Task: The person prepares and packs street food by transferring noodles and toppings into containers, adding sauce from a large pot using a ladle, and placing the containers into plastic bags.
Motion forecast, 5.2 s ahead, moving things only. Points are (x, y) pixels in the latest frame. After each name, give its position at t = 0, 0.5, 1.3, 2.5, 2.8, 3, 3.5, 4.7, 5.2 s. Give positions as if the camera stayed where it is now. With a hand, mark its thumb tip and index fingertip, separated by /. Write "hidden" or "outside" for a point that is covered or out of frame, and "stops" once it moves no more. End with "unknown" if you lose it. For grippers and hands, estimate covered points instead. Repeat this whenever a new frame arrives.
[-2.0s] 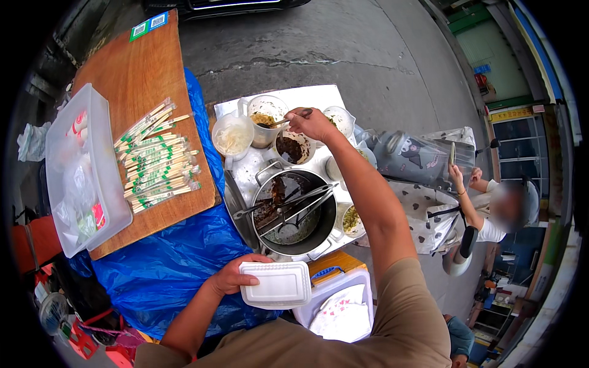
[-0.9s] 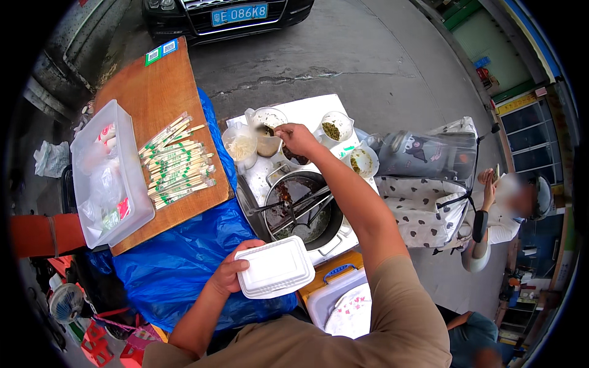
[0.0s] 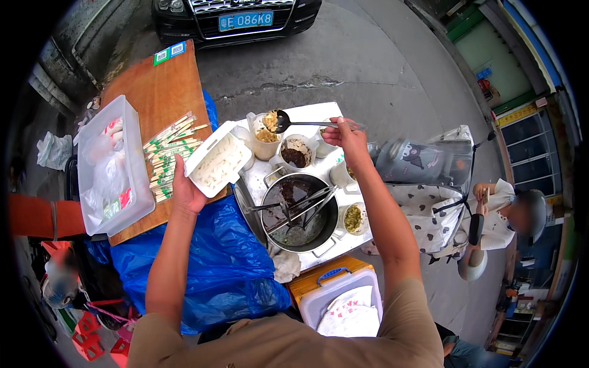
white foam takeaway box: (218, 161) (276, 155) (307, 201) (247, 236) (252, 235) (255, 235) (262, 226) (310, 225) (299, 217)
black serving spoon with metal handle: (313, 123) (322, 187) (393, 243) (368, 239) stops
long-handled sauce ladle: (263, 207) (263, 207) (263, 207) (312, 232) (311, 243) (308, 241) (341, 248) (358, 263) (364, 270)
left hand: (178, 154)/(208, 143) (239, 141)/(274, 136) (284, 180)/(307, 182) (221, 227)/(239, 215) unknown
right hand: (342, 119)/(332, 121) (338, 225)/(336, 211) (406, 254)/(401, 248) (322, 235)/(320, 236) (318, 246)/(316, 245) (326, 248)/(322, 246) (370, 260)/(363, 256) (386, 279)/(381, 272) (375, 299)/(375, 294)

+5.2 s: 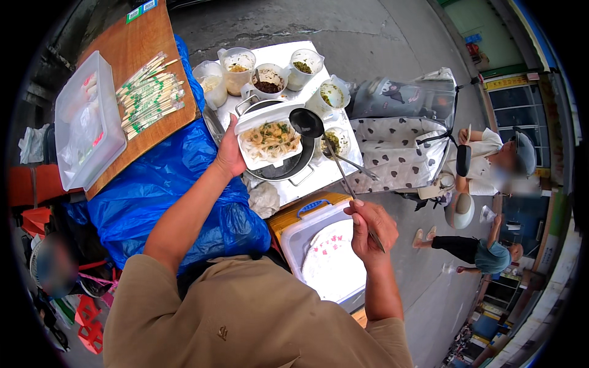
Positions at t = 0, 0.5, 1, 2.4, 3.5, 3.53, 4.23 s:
white foam takeaway box: (270, 137) (259, 136) (303, 204) (329, 271) (335, 270) stops
long-handled sauce ladle: (338, 166) (300, 172) (238, 139) stops
clear plastic carrier bag: hidden hidden hidden hidden (250, 250) (253, 254) (291, 317)
left hand: (233, 113)/(267, 117) (224, 114)/(253, 117) (287, 189)/(300, 179) (316, 264)/(317, 251) (205, 283)/(207, 279) (208, 283)/(210, 279) (275, 298)/(268, 284)
right hand: (356, 209)/(356, 202) (311, 178)/(307, 176) (324, 220)/(303, 217) (325, 291)/(333, 286) (257, 257)/(258, 255) (260, 262)/(261, 260) (289, 328)/(291, 328)

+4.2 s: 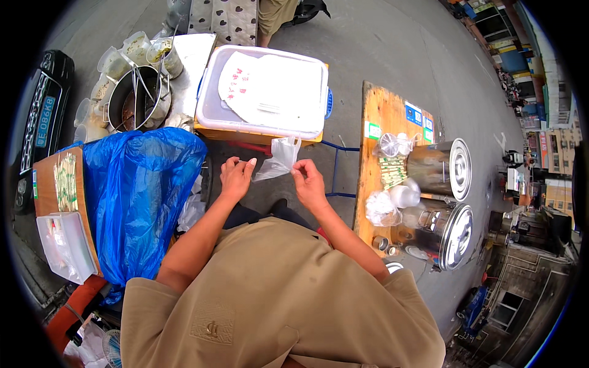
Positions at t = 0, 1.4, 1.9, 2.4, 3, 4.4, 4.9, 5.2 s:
white foam takeaway box: (274, 98) (274, 98) (274, 98) (274, 98) (276, 103) (276, 76) stops
clear plastic carrier bag: (279, 158) (301, 128) (267, 108) (263, 106) (244, 64) (246, 96) (258, 79) (255, 79)
left hand: (255, 164)/(244, 165) (290, 100)/(285, 106) (234, 95)/(239, 89) (225, 99)/(236, 96) (219, 66)/(226, 61) (233, 110)/(228, 109) (238, 77)/(235, 79) (238, 78)/(234, 79)
right hand: (293, 170)/(296, 168) (315, 135)/(327, 119) (296, 97)/(291, 92) (294, 79)/(288, 80) (287, 93)/(289, 94) (366, 160)/(367, 160) (378, 173)/(376, 176) (371, 171)/(371, 172)

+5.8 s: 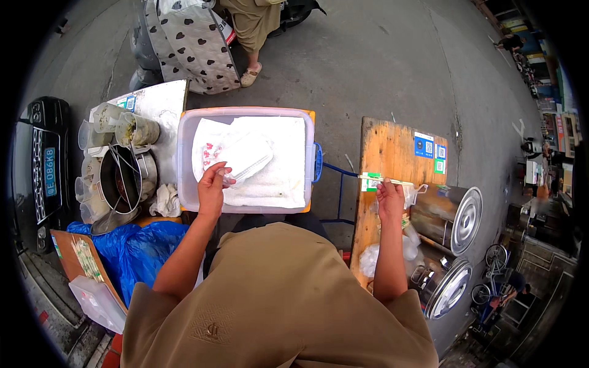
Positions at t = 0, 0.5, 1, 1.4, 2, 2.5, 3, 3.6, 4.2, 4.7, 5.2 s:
clear plastic carrier bag: (243, 158) (254, 156) (260, 149) (250, 151) (254, 166) (257, 180) (260, 189) stops
wrapped pair of disposable chopsticks: (384, 180) (257, 148) (258, 140) (255, 152) (244, 166) (254, 174) (249, 177) (249, 177) hidden hidden hidden
bagged lidded cup of dark drink: (390, 200) (390, 200) (390, 200) (390, 200) (390, 200) (390, 200) (387, 200) (355, 203) (236, 195) (246, 184) (254, 187)
left hand: (222, 171)/(225, 163) (225, 176)/(230, 168) (257, 161)/(250, 142) (254, 166)/(255, 148) (253, 180)/(252, 164) (231, 186)/(233, 180) (222, 190)/(223, 185) (225, 197)/(226, 183) (225, 203)/(221, 182) (238, 183)/(246, 176) (246, 187)/(248, 176)
right hand: (387, 179)/(388, 180) (278, 127)/(281, 127) (277, 130)/(279, 130) (248, 137)/(246, 139) (254, 164)/(255, 167) (283, 171)/(282, 171) (398, 201)/(402, 204) (394, 210)/(394, 215) (245, 188)/(246, 190) (241, 210)/(237, 199) (276, 179)/(282, 182)

